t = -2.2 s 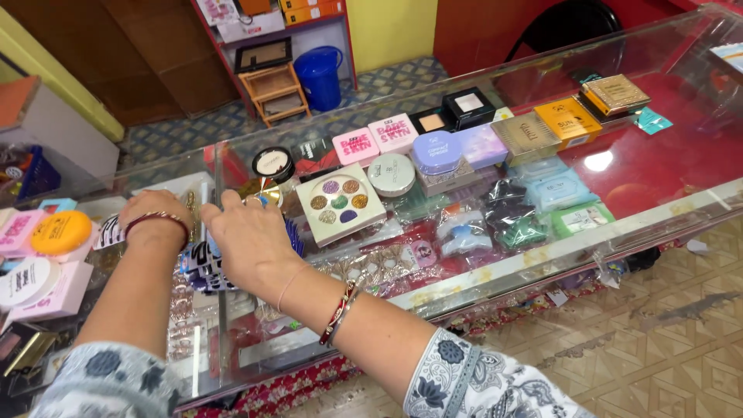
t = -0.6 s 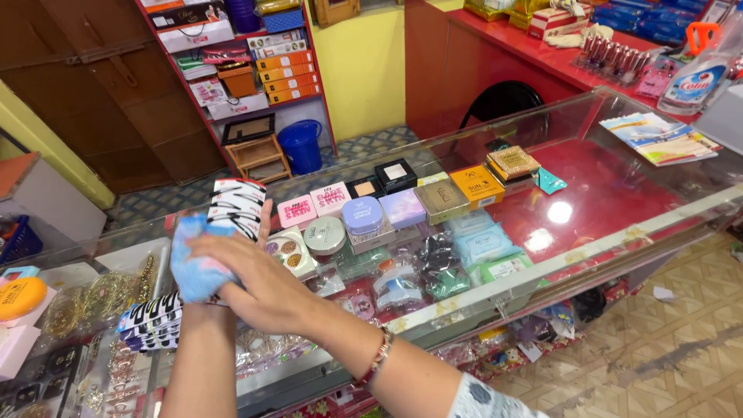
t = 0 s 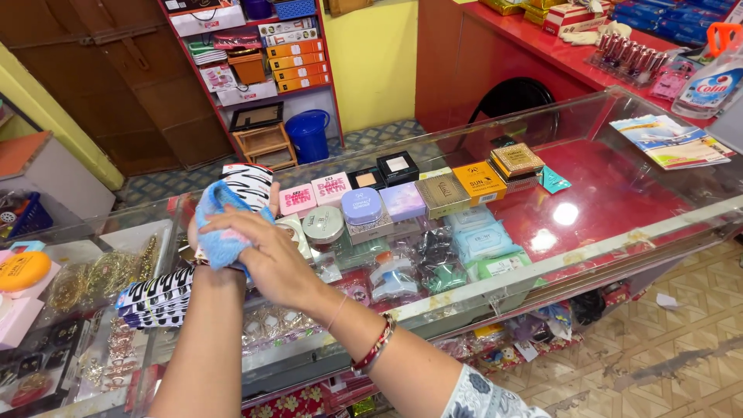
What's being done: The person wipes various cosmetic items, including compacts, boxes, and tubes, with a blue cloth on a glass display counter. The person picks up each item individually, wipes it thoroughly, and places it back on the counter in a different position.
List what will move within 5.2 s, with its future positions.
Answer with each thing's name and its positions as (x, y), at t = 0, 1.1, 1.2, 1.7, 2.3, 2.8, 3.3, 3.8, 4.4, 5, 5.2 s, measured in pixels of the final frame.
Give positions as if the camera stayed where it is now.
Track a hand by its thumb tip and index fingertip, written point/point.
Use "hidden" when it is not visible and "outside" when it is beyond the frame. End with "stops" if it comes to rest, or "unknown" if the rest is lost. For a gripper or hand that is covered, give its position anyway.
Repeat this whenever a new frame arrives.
blue and pink cloth: (221, 226) (285, 141) (247, 114) (227, 174) (253, 195) (271, 249) (213, 297) (181, 287) (146, 276) (131, 272) (132, 269)
white card of black hair clips: (244, 195) (220, 170) (243, 177) (206, 144) (220, 156) (158, 183) (63, 312) outside outside hidden hidden
stack of hair clip cards: (157, 298) (157, 298) (157, 298) (157, 298) (157, 298) (157, 298) (127, 273) (59, 271) (72, 231) (88, 230) (90, 232)
left hand: (211, 184)/(241, 173) (187, 131)/(226, 139) (215, 132)/(250, 128) (179, 129)/(216, 124) (185, 141)/(233, 134) (194, 194)/(179, 186) (161, 324)/(168, 261) (117, 323)/(98, 282) (157, 237)/(92, 239) (146, 212)/(106, 209) (141, 208)/(101, 193)
right hand: (245, 251)/(212, 229) (280, 147)/(295, 121) (253, 129)/(263, 93) (241, 182)/(226, 164) (272, 207)/(249, 197) (254, 243)/(269, 245) (209, 315)/(217, 269) (167, 295)/(158, 257) (135, 292)/(151, 235) (115, 284)/(123, 236) (115, 280)/(135, 230)

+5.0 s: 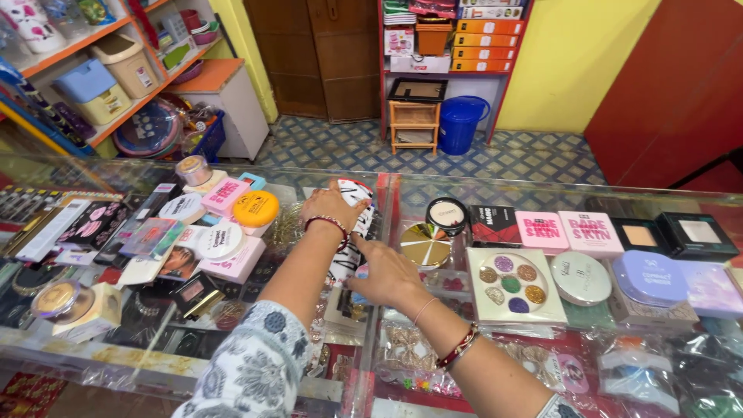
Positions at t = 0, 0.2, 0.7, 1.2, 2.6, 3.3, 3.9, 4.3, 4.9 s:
blue and pink cloth: (361, 275) (360, 271) (354, 269) (322, 243) (477, 248) (659, 281) (653, 245) (666, 258) (653, 275)
stack of hair clip cards: (351, 228) (347, 227) (336, 227) (329, 228) (354, 238) stops
round orange compact: (255, 208) (255, 208) (255, 208) (261, 208) (450, 243) (585, 299) (580, 262) (577, 239) hidden
left hand: (370, 203)/(330, 184) (368, 198)/(332, 167) (349, 196)/(318, 169) (274, 236)/(255, 183) (436, 220)/(478, 224) (588, 278)/(596, 264) (593, 235)/(622, 239) (556, 205)/(589, 223) (572, 233)/(604, 239)
right hand: (348, 285)/(358, 231) (348, 280)/(367, 226) (348, 278)/(356, 228) (304, 224)/(317, 217) (466, 255)/(485, 230) (675, 283)/(664, 261) (658, 253)/(673, 223) (682, 242)/(663, 234) (661, 271)/(647, 244)

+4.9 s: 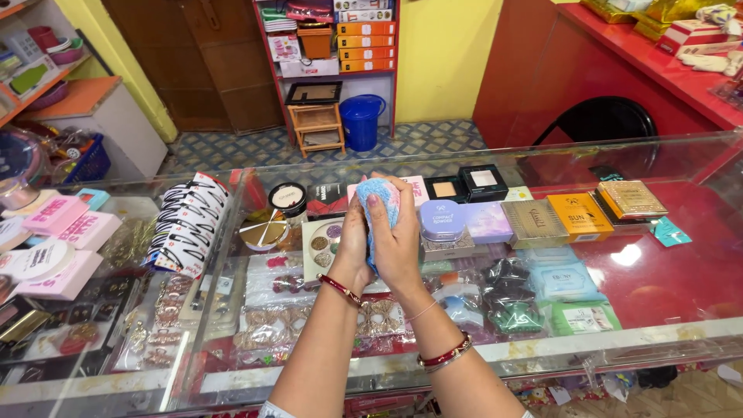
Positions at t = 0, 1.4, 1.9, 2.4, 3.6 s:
blue and pink cloth: (377, 203) (350, 237) (369, 216) (360, 223) (393, 217)
round orange compact: hidden (343, 220) (363, 257) (359, 263) (369, 256)
left hand: (357, 189)/(385, 190) (313, 210)/(361, 207) (337, 224)/(374, 229) (336, 229)/(361, 221) (330, 211)/(380, 222)
right hand: (373, 197)/(375, 180) (342, 253)/(353, 226) (364, 214)/(374, 200) (354, 218)/(363, 215) (378, 218)/(386, 206)

